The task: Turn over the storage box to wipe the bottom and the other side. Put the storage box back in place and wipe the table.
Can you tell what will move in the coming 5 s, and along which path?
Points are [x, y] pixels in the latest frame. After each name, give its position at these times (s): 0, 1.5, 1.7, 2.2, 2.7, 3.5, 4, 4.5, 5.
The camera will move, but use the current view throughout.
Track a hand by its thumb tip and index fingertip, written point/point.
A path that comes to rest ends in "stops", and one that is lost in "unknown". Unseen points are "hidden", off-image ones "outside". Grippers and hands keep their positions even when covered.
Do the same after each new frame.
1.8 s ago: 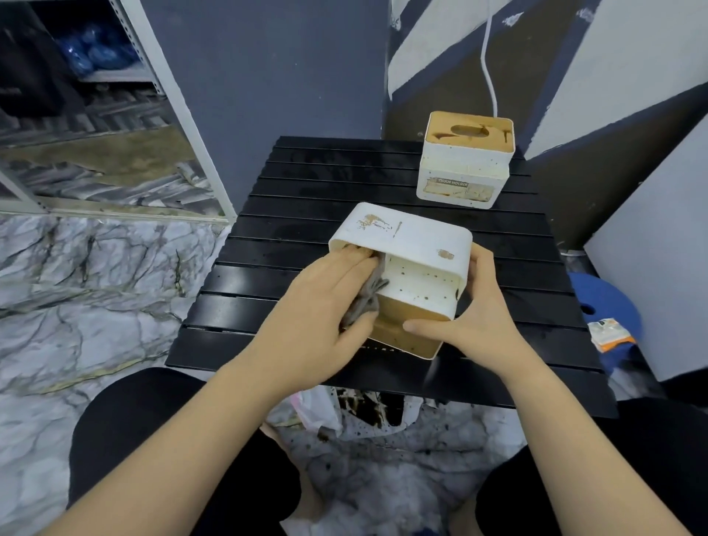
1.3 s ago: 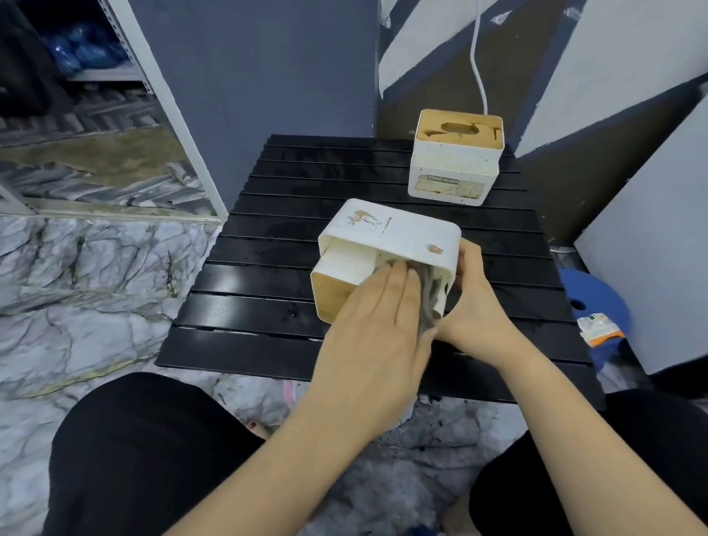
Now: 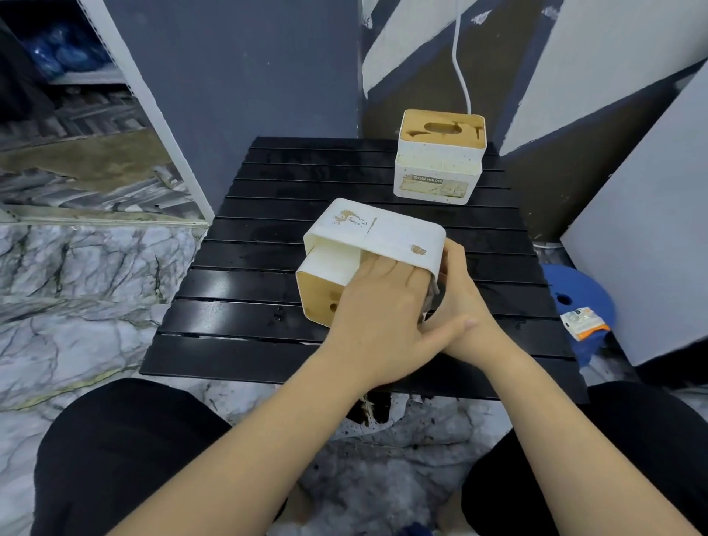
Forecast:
white tissue box with bamboo lid and deer print: [367, 263] [383, 262] [379, 254] [383, 263] [383, 261] [375, 253] [367, 252] [400, 221] [362, 235]
gray-brown cloth: [433, 292] [404, 252] [421, 289] [329, 249] [324, 224] [330, 290] [300, 242] [341, 228] [313, 190]
left hand: [468, 309]/[423, 283] [416, 254]/[413, 236] [424, 304]/[426, 273] [338, 262]/[324, 231] [316, 228]/[334, 228] [295, 268]/[319, 261] [309, 243]/[294, 223] [333, 244]/[330, 211] [344, 180]/[324, 164]
right hand: [395, 308]/[421, 240] [379, 321]/[441, 231] [394, 312]/[430, 233] [364, 333]/[430, 244] [419, 307]/[417, 291] [387, 274]/[378, 238] [348, 303]/[364, 250] [363, 251]/[383, 206] [346, 271]/[384, 239]

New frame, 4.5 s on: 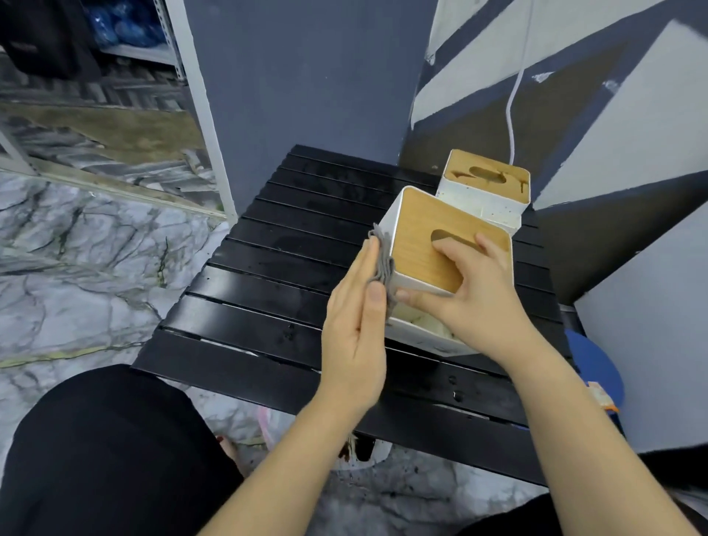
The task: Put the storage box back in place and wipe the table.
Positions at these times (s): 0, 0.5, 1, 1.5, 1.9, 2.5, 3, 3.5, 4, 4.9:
white tissue box with bamboo lid and deer print: [445, 269] [405, 277] [433, 298] [424, 311] [412, 315] [408, 328] [404, 318] [413, 333] [418, 331] [411, 325]
gray-brown cloth: [383, 263] [361, 218] [416, 261] [344, 303] [332, 312] [419, 305] [463, 344] [441, 277] [446, 322] [428, 310]
left hand: [372, 280]/[372, 242] [398, 216]/[376, 193] [444, 280]/[428, 240] [347, 308]/[344, 273] [323, 295]/[337, 286] [463, 333]/[419, 267] [480, 382]/[476, 330] [471, 304]/[445, 258] [446, 317]/[450, 321] [438, 346]/[420, 350]
right hand: [399, 291]/[426, 247] [380, 311]/[423, 282] [407, 322]/[448, 248] [436, 360]/[480, 214] [355, 329]/[392, 238] [397, 417]/[495, 295] [405, 389]/[500, 297] [399, 409]/[490, 294] [400, 414]/[492, 297] [399, 415]/[494, 298]

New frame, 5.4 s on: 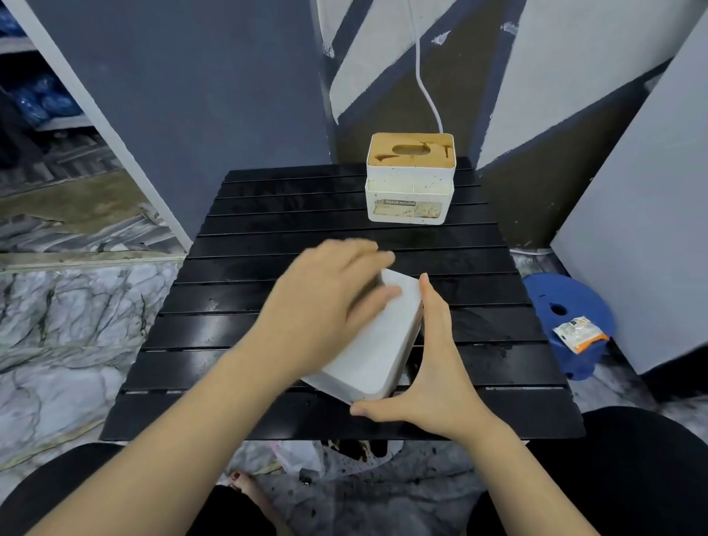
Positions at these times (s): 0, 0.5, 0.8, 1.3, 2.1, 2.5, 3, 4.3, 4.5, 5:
white tissue box with bamboo lid and deer print: [360, 332] [343, 317] [353, 324] [335, 315] [342, 331] [344, 316] [339, 315] [345, 318] [345, 308] [359, 290]
gray-brown cloth: [355, 318] [359, 330] [311, 312] [376, 311] [383, 275] [385, 383] [400, 310] [268, 252] [259, 259] [318, 230]
left hand: [389, 288]/[381, 255] [399, 369]/[407, 320] [332, 331]/[335, 294] [413, 329]/[413, 290] [404, 268]/[355, 233] [403, 384]/[393, 342] [427, 334]/[429, 274] [270, 248]/[279, 258] [238, 238]/[251, 249] [317, 238]/[303, 211]
right hand: [350, 414]/[420, 272] [357, 406]/[423, 273] [352, 412]/[416, 277] [353, 405]/[425, 272] [347, 409]/[417, 271] [362, 397]/[421, 279] [357, 408]/[412, 278] [344, 310]/[367, 232] [345, 304]/[364, 234] [359, 242]/[398, 221]

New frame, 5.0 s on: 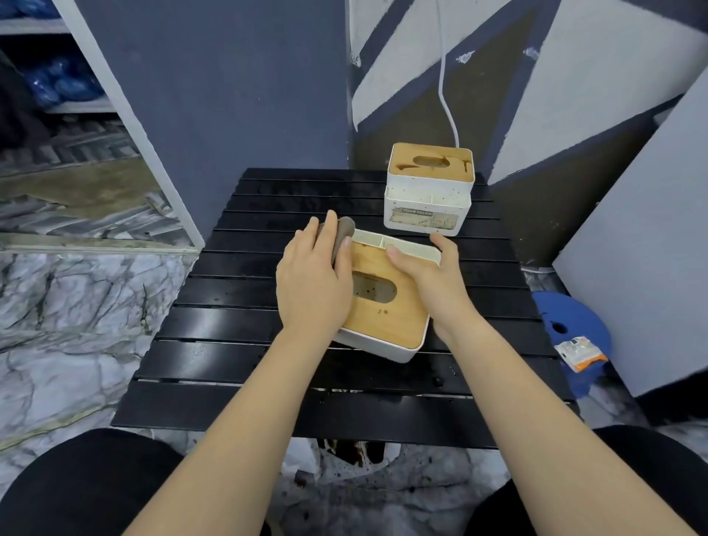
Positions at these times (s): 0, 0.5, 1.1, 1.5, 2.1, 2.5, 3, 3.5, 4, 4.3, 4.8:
white tissue box with bamboo lid and deer print: [378, 294] [364, 297] [364, 308] [353, 298] [348, 304] [351, 301] [353, 305] stops
gray-brown cloth: [344, 232] [423, 263] [296, 289] [322, 337] [264, 293] [349, 259] [339, 313] [332, 313] [340, 318] [298, 279] [330, 309]
left hand: [344, 240]/[330, 213] [416, 271]/[413, 251] [290, 291]/[299, 270] [329, 341]/[312, 320] [245, 292]/[263, 288] [361, 270]/[363, 250] [339, 328]/[348, 259] [321, 339]/[345, 268] [331, 333]/[348, 275] [313, 284]/[326, 253] [346, 308]/[351, 288]
right hand: [384, 247]/[420, 230] [370, 346]/[429, 249] [370, 356]/[406, 269] [356, 304]/[415, 291] [337, 351]/[325, 326] [368, 368]/[382, 247] [366, 362]/[379, 253] [373, 362]/[379, 255] [371, 363]/[376, 258] stops

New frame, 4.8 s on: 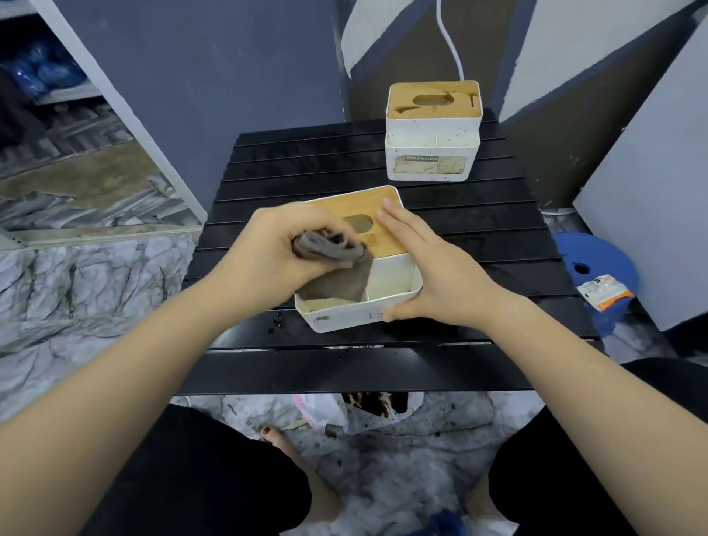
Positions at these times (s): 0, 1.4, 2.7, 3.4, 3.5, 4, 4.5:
white tissue box with bamboo lid and deer print: [356, 263] [353, 289] [359, 272] [351, 276] [346, 275] [330, 281] [347, 266]
gray-brown cloth: [334, 265] [369, 217] [413, 205] [414, 240] [408, 249] [303, 263] [290, 237]
left hand: [351, 263]/[354, 242] [382, 242]/[360, 218] [347, 234]/[289, 200] [343, 230]/[283, 204] [341, 231]/[281, 204] [226, 240]/[209, 214] [302, 233]/[285, 209]
right hand: [383, 321]/[377, 211] [370, 243]/[380, 182] [409, 219]/[408, 193] [414, 249]/[402, 227] [409, 263]/[410, 226] [293, 280]/[324, 188] [349, 292]/[381, 203]

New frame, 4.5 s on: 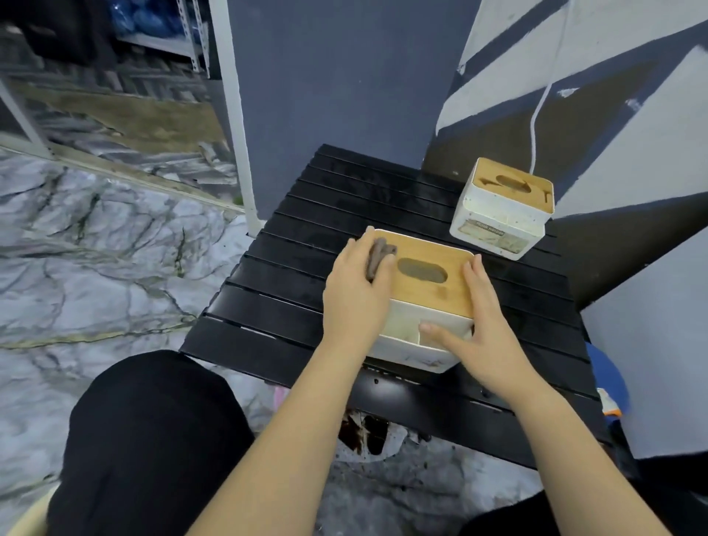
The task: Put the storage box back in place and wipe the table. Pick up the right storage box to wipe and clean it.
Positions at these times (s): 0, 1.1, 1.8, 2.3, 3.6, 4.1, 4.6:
white tissue box with bamboo lid and deer print: [418, 301] [425, 287] [430, 290] [425, 284] [397, 176] stops
white tissue box with stained bamboo lid and label: [503, 208] [503, 208] [503, 208] [503, 208] [503, 208] [495, 256] [490, 310]
gray-brown cloth: [378, 256] [328, 267] [430, 286] [368, 306] [452, 131] [461, 242] [433, 282]
left hand: [394, 257]/[381, 231] [354, 260]/[340, 244] [380, 289]/[440, 266] [403, 368]/[374, 260] [495, 145]/[443, 110] [458, 231]/[455, 198] [430, 223]/[437, 226]
right hand: [419, 324]/[466, 257] [421, 353]/[469, 276] [426, 351]/[470, 275] [423, 342]/[467, 283] [573, 174]/[571, 186] [509, 274]/[526, 247] [527, 289]/[554, 261]

